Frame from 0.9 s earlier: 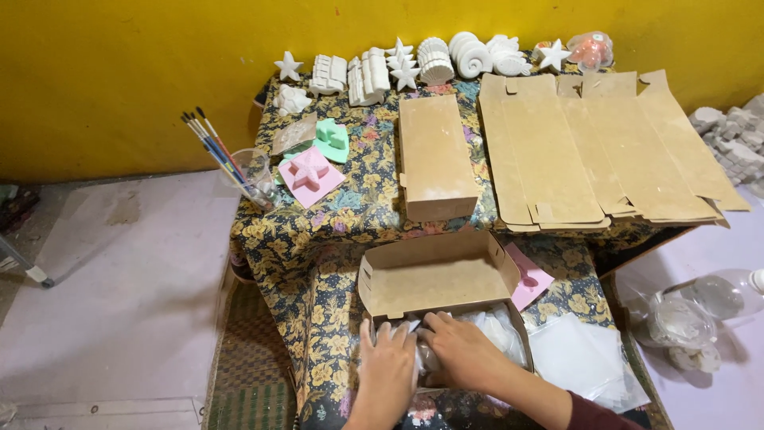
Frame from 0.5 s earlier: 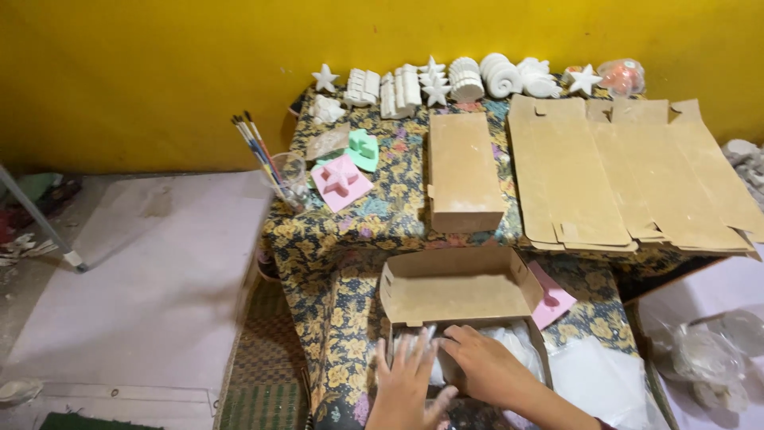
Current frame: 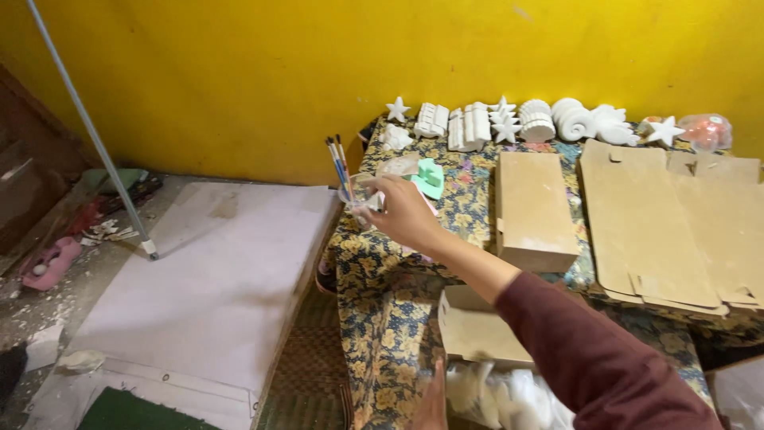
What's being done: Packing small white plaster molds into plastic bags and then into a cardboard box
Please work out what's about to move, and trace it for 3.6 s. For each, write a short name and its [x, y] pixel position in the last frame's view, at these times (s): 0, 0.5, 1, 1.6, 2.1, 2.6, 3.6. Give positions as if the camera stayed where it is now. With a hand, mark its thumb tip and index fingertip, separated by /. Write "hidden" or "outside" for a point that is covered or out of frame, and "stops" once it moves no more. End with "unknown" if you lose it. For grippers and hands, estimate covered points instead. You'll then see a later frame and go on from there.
paintbrush with pale wooden handle: hidden [388, 161] [503, 397] [523, 402] stops
small strip of plastic paint pots: hidden hidden hidden hidden hidden [447, 278] outside
right hand: [352, 212]/[358, 187] [376, 166]/[387, 169] [528, 402]/[533, 403] [412, 232]/[412, 222] [359, 185]/[365, 188] [456, 289]/[467, 295] [601, 340]/[608, 317]

